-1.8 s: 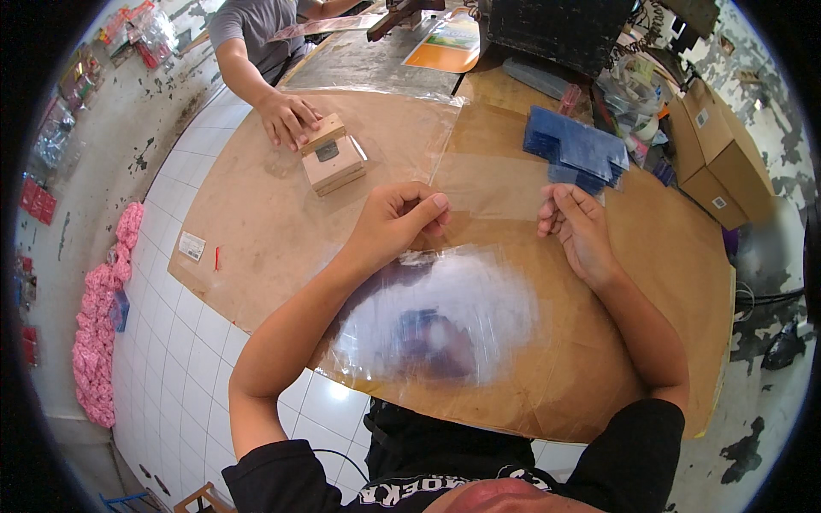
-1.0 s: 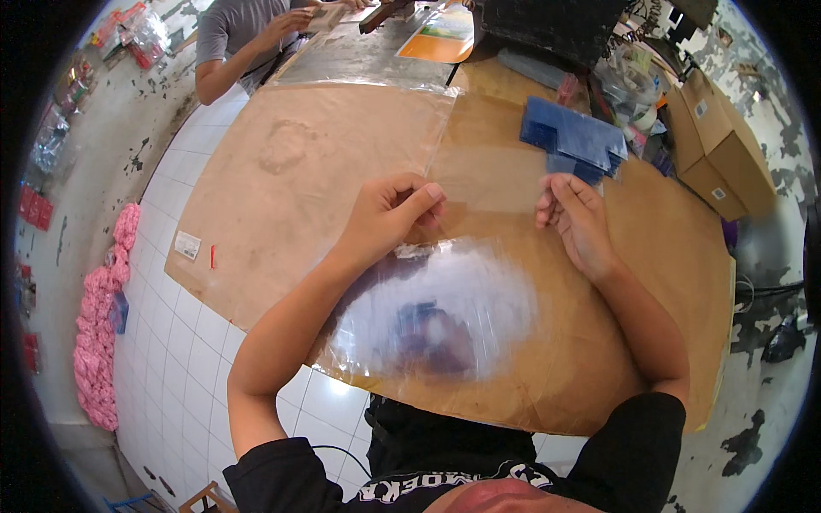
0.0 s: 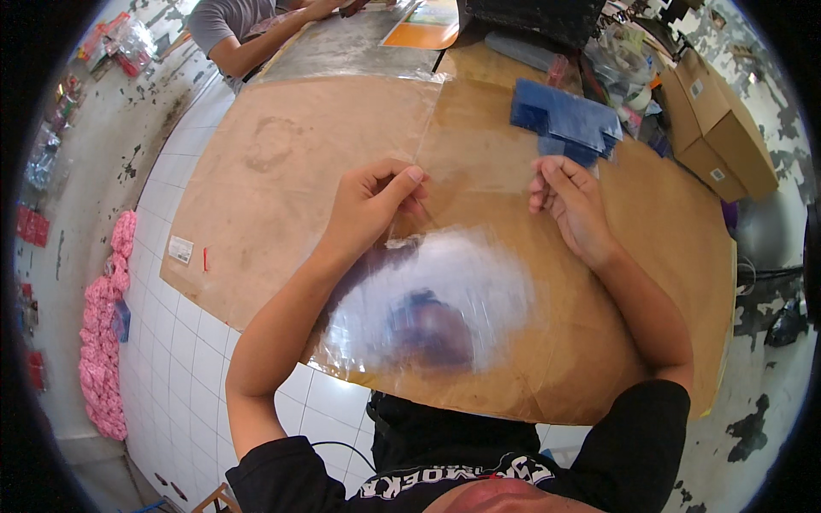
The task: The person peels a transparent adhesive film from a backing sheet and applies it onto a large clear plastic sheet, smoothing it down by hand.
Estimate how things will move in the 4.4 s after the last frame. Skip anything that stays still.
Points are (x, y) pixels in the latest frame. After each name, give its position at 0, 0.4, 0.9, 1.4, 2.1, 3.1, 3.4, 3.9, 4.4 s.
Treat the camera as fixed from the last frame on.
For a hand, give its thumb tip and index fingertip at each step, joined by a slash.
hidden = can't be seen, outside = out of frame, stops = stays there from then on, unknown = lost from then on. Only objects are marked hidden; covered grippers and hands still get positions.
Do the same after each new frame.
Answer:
small clear plastic sheet: (477, 165) (478, 165) (478, 165) (478, 166) (471, 167) (308, 135) (308, 141) (307, 152) (304, 143)
right hand: (551, 165)/(537, 170) (550, 166)/(536, 167) (550, 167)/(535, 166) (550, 166)/(535, 167) (538, 169)/(526, 170) (349, 92)/(349, 99) (351, 98)/(358, 107) (345, 104)/(357, 114) (345, 105)/(353, 113)

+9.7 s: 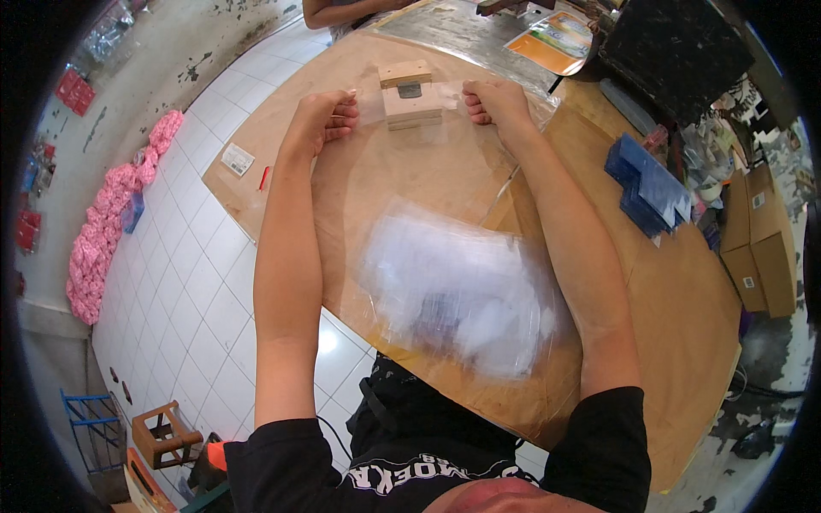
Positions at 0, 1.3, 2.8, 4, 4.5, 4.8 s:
small clear plastic sheet: hidden hidden (564, 205) (543, 227) (547, 230) (552, 234)
left hand: (352, 90)/(352, 103) (482, 130)/(478, 126) (506, 137)/(515, 134) (514, 161)/(518, 184) (528, 204)/(535, 188) (524, 217)/(527, 212)
right hand: (467, 85)/(469, 96) (517, 309)/(535, 242) (615, 221)/(604, 214) (600, 228)/(588, 224) stops

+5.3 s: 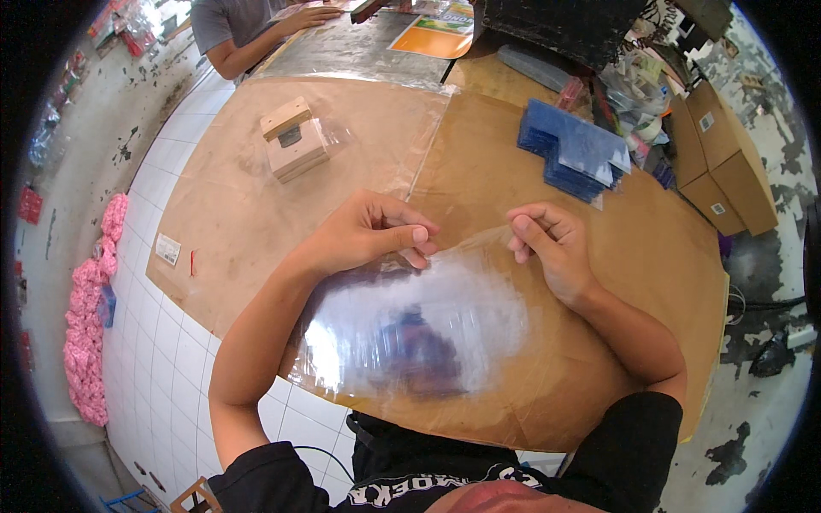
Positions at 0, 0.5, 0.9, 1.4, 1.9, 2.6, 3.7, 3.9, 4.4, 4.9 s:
small clear plastic sheet: (468, 241) (468, 234) (472, 233) (471, 231) (471, 228) (470, 215) stops
left hand: (423, 234)/(432, 234) (420, 205)/(431, 233) (424, 218)/(432, 231) (426, 227)/(434, 232) (422, 213)/(430, 236) (418, 207)/(427, 223) (417, 213)/(425, 223) (420, 213)/(429, 224) (419, 208)/(430, 222) (416, 205)/(426, 219)

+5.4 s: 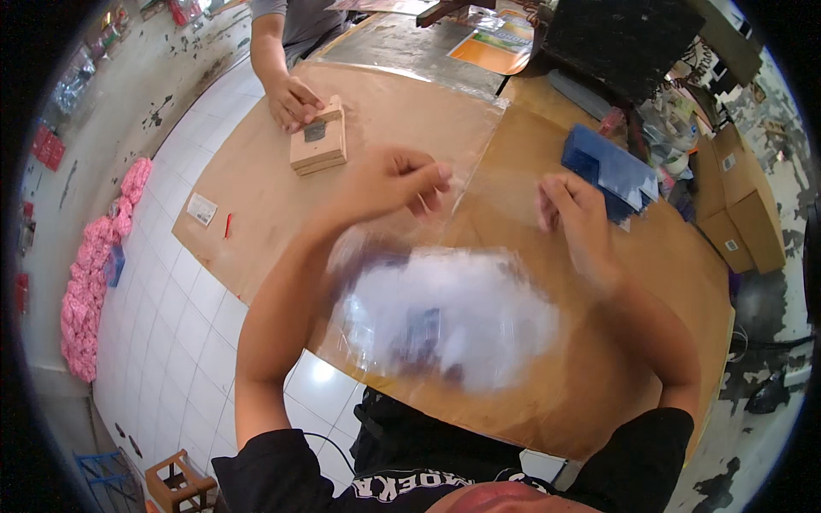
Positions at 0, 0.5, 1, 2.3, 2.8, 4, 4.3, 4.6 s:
small clear plastic sheet: (494, 199) (342, 140) (368, 162) (366, 151) stops
left hand: (446, 170)/(440, 188) (299, 127)/(298, 145) (328, 157)/(320, 178) (322, 140)/(317, 160) (319, 146)/(315, 162) stops
right hand: (549, 179)/(541, 200) (386, 107)/(396, 119) (413, 127)/(425, 136) (409, 113)/(422, 125) (416, 118)/(427, 125) stops

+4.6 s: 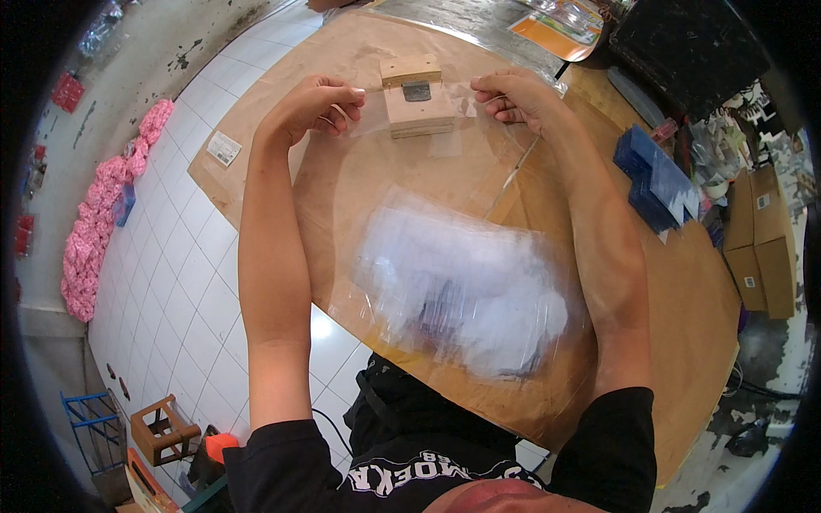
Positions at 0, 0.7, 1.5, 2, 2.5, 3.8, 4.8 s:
left hand: (361, 92)/(358, 105) (335, 55)/(335, 76) (506, 286)/(527, 234) (518, 246)/(522, 232) (520, 246)/(533, 229) (494, 294)/(527, 263) (505, 279)/(534, 262)
right hand: (474, 82)/(481, 91) (496, 58)/(502, 64) (552, 296)/(553, 236) (560, 263)/(562, 245) (553, 278)/(563, 256) (538, 295)/(542, 286) (531, 299)/(537, 290)

